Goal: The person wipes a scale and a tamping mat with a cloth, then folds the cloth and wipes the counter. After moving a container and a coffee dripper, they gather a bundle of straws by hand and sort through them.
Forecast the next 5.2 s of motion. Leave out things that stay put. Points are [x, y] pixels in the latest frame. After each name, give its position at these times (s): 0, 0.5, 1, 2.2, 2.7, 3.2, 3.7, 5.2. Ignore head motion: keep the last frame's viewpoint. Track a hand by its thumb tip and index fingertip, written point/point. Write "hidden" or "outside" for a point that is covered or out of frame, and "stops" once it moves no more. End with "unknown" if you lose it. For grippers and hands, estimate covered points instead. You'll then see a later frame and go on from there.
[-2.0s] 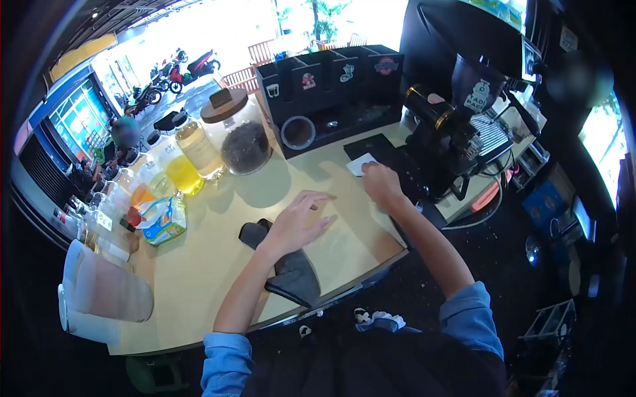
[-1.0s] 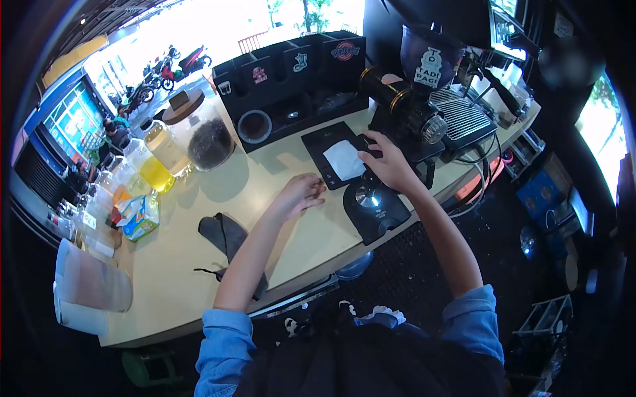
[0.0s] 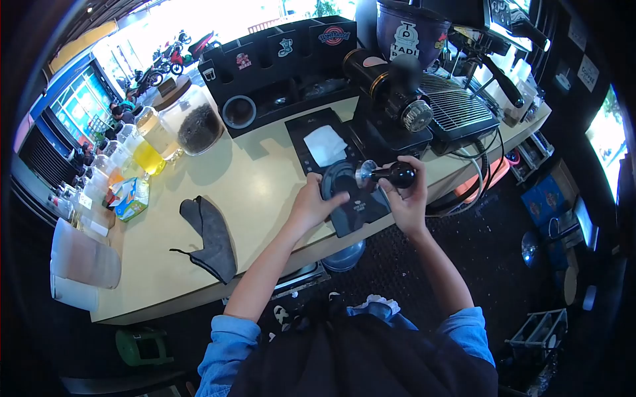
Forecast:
folded white tissue: [325, 145] [325, 145] [325, 145] [325, 145] [325, 145] [325, 145] [325, 145] [178, 184]
black digital scale: [320, 140] [320, 140] [320, 140] [320, 140] [320, 140] [320, 140] [320, 140] [175, 176]
coffee tamper with black knob: [385, 175] [393, 167] [359, 142] [169, 196] [125, 234] [133, 247] stops
black rubber tamping mat: [353, 197] [349, 207] [271, 191] [144, 250] [146, 259] [144, 266] [137, 265] [137, 265]
left hand: [347, 205]/[321, 186] [327, 181]/[333, 187] [265, 207]/[270, 197] [123, 232]/[132, 229] [124, 238]/[138, 241] [124, 244]/[123, 237] [174, 207]/[180, 208] [156, 185]/[171, 185]
right hand: [382, 182]/[400, 158] [390, 174]/[410, 148] [357, 145]/[375, 118] [166, 202]/[163, 170] [122, 239]/[115, 220] [131, 252]/[124, 235] [192, 189]/[198, 188] [221, 191]/[225, 182]

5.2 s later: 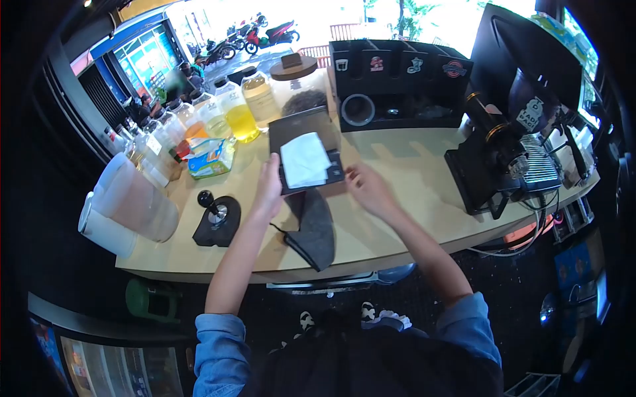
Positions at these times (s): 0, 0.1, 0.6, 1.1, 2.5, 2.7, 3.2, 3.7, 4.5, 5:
folded white tissue: [304, 160] [278, 165] [266, 178] [268, 182] stops
black digital scale: [305, 151] [279, 156] [266, 172] [267, 175] stops
grey cleaning cloth: [313, 230] [313, 230] [317, 214] [366, 192] [396, 150] [360, 177] [354, 178] [335, 136] [380, 174] [403, 169]
left hand: [273, 153]/[285, 159] [249, 161]/[262, 163] [241, 176]/[251, 179] [253, 179]/[245, 187] [320, 148]/[313, 139] [296, 133]/[293, 131] [354, 143]/[345, 121] [316, 102]/[320, 93] [366, 200]/[364, 189] [367, 186]/[360, 170]
right hand: [345, 180]/[347, 173] [310, 207]/[320, 197] [329, 216]/[329, 209] [402, 168]/[396, 166] [456, 99]/[460, 105] [413, 107]/[420, 100] [378, 140]/[375, 93] [355, 113]/[359, 99] [370, 153]/[379, 136] [394, 150]/[407, 135]

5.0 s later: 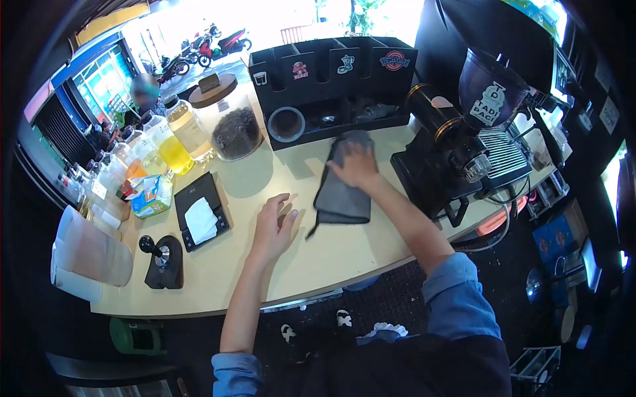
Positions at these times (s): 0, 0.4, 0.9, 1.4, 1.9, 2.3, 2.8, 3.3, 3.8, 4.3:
grey cleaning cloth: [346, 181] [373, 158] [360, 168] [288, 211] [336, 208] [335, 207] [343, 194] [298, 182] [286, 258] [353, 215]
left hand: [296, 214]/[288, 197] [295, 212]/[287, 195] [297, 213]/[289, 195] [283, 201]/[273, 185] [279, 206]/[269, 190] [265, 206]/[255, 193] [240, 229]/[229, 214] [206, 275]/[194, 259] [286, 280]/[278, 252] [349, 240]/[342, 211]
right hand: [331, 164]/[345, 143] [370, 135]/[393, 126] [356, 147]/[378, 141] [267, 209]/[259, 184] [322, 193]/[337, 168] [320, 193]/[334, 167] [333, 199]/[336, 173] [292, 184]/[295, 164] [293, 269]/[283, 239] [356, 212]/[372, 182]

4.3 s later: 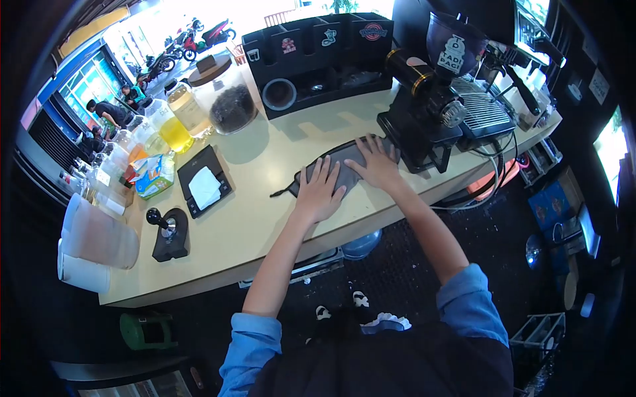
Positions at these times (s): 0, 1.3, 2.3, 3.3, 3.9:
grey cleaning cloth: [345, 167] [415, 192] [469, 187] [429, 234] [365, 271]
left hand: [343, 188]/[335, 163] [413, 185]/[409, 169] [434, 187]/[432, 172] [406, 240]/[402, 232] [349, 270]/[344, 261]
right hand: [348, 164]/[360, 137] [418, 202]/[421, 182] [481, 185]/[481, 178] [448, 242]/[447, 222] [374, 263]/[367, 249]

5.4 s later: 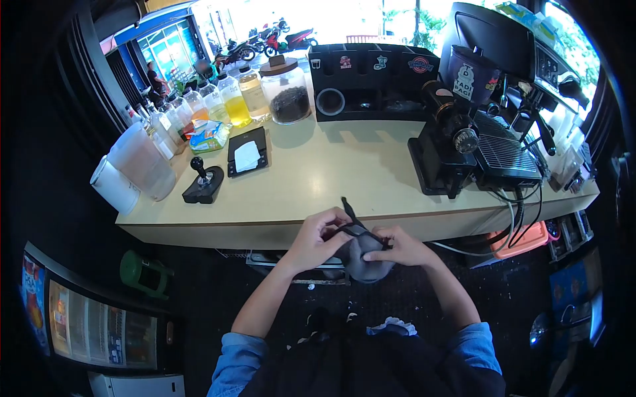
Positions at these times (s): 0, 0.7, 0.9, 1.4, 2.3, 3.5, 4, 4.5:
folded white tissue: [246, 156] [246, 156] [246, 156] [246, 156] [246, 156] [246, 156] [252, 154] [306, 151]
black digital scale: [247, 152] [247, 152] [247, 152] [247, 152] [247, 152] [247, 152] [252, 148] [305, 146]
grey cleaning cloth: [365, 253] [298, 178] [301, 169] [364, 167] [389, 224] [238, 188] stops
left hand: [351, 233]/[349, 225] [252, 168]/[236, 151] [306, 187]/[296, 165] [352, 177]/[355, 160] [379, 247]/[394, 228] [226, 164]/[221, 151] [236, 146]/[225, 142] [289, 138]/[279, 134]
right hand: [369, 255]/[371, 247] [314, 141]/[323, 128] [299, 166]/[305, 146] [367, 166]/[383, 151] [406, 231]/[411, 215] [259, 149]/[267, 148] [270, 155]/[269, 154] [324, 154]/[322, 148]

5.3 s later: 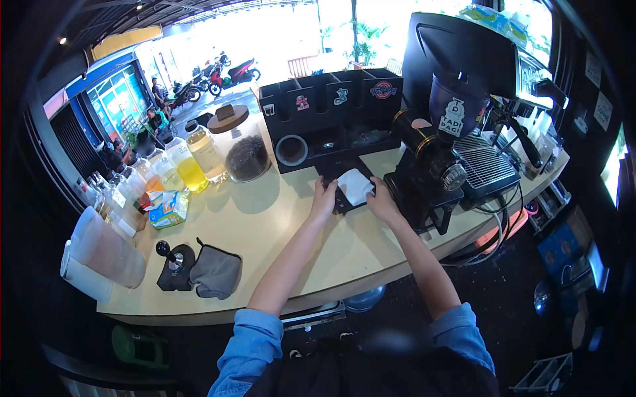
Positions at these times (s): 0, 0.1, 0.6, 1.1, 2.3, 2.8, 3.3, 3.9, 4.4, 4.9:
coffee tamper with black knob: [169, 255] [169, 255] [169, 255] [169, 255] [293, 207] [401, 218] [398, 223] [387, 227] [379, 232] [379, 232]
black rubber tamping mat: [176, 271] [176, 271] [176, 271] [176, 271] [277, 255] [387, 247] [391, 249] [390, 251] [378, 251] [378, 251]
grey cleaning cloth: [216, 271] [216, 271] [216, 271] [216, 271] [216, 271] [216, 271] [216, 271] [216, 271] [216, 271] [202, 261]
left hand: [335, 179]/[323, 175] [339, 177]/[326, 172] [345, 180]/[330, 174] [180, 251]/[168, 239] [249, 264]/[252, 252] [374, 259]/[366, 244] [376, 280]/[367, 235] [375, 282]/[366, 233] [214, 275]/[210, 264] [170, 251]/[167, 246]
right hand: [370, 194]/[373, 179] [369, 198]/[375, 179] [366, 204]/[376, 178] [222, 260]/[214, 241] [283, 210]/[285, 184] [397, 221]/[404, 197] [397, 225]/[399, 204] [385, 232]/[383, 211] [244, 283]/[250, 272] [213, 247]/[213, 239]

